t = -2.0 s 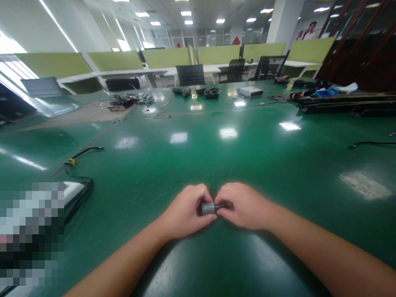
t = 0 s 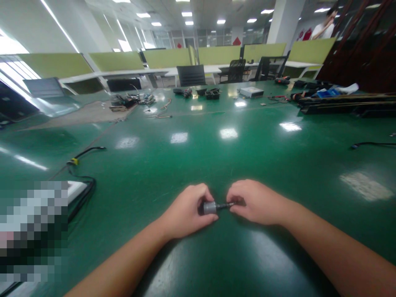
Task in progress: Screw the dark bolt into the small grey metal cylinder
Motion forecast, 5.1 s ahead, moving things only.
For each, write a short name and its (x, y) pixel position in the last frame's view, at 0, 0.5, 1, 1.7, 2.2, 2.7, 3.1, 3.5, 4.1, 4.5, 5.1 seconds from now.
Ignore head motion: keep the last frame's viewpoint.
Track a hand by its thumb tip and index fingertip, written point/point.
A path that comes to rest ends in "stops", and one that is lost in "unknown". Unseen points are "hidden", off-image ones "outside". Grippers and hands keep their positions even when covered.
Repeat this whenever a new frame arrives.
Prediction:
right hand: (233, 209)/(232, 208) (235, 209)/(234, 208) (246, 207)/(242, 207) (224, 208)/(222, 207) (222, 209)/(218, 205) (222, 208)/(220, 208) (223, 208)/(220, 207) (225, 209)/(222, 207) (229, 208)/(226, 207) (231, 207)/(228, 206) (234, 206)/(232, 205)

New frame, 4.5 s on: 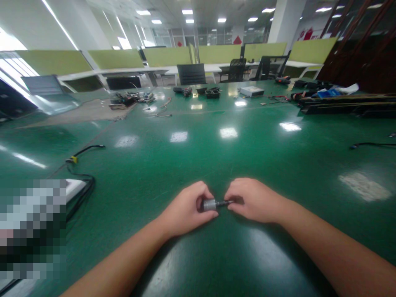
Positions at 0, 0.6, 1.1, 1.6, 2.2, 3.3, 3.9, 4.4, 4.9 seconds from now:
right hand: (230, 206)/(227, 205) (233, 205)/(231, 204) (244, 201)/(240, 200) (221, 209)/(219, 207) (222, 209)/(220, 207) (226, 209)/(225, 209) (226, 209)/(226, 208) (230, 207)/(229, 207) (233, 206)/(232, 206)

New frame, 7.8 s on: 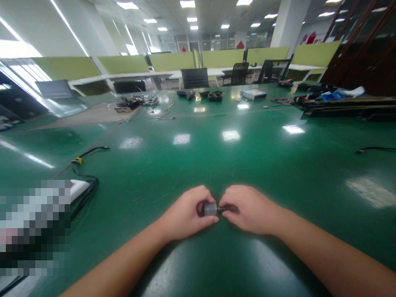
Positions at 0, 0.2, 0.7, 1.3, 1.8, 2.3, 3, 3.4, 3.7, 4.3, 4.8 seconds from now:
right hand: (226, 213)/(224, 212) (226, 213)/(224, 213) (226, 216)/(226, 213) (231, 213)/(230, 211) (236, 211)/(235, 210) (244, 209)/(242, 209) (241, 211)/(239, 210) (232, 214)/(231, 212) (221, 213)/(221, 212) stops

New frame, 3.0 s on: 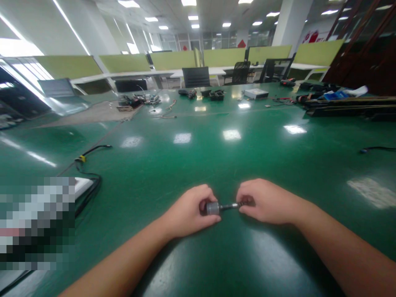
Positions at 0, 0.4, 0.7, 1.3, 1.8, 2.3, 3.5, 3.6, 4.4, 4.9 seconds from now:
right hand: (243, 209)/(241, 209) (234, 212)/(233, 210) (223, 211)/(223, 210) (226, 212)/(223, 209) (225, 212)/(224, 210) (225, 212)/(226, 211) (231, 212)/(231, 211) (231, 212)/(231, 211) (235, 211)/(234, 209) (238, 211)/(237, 209)

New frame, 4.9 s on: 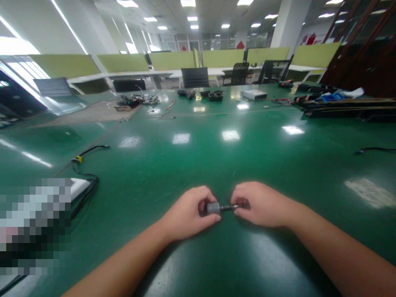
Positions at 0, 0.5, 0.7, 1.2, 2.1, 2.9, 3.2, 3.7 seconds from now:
right hand: (238, 212)/(236, 210) (248, 207)/(244, 207) (242, 210)/(238, 210) (224, 212)/(221, 211) (227, 214)/(225, 212) (231, 213)/(228, 212) (234, 213)/(231, 211) (237, 212)/(234, 210)

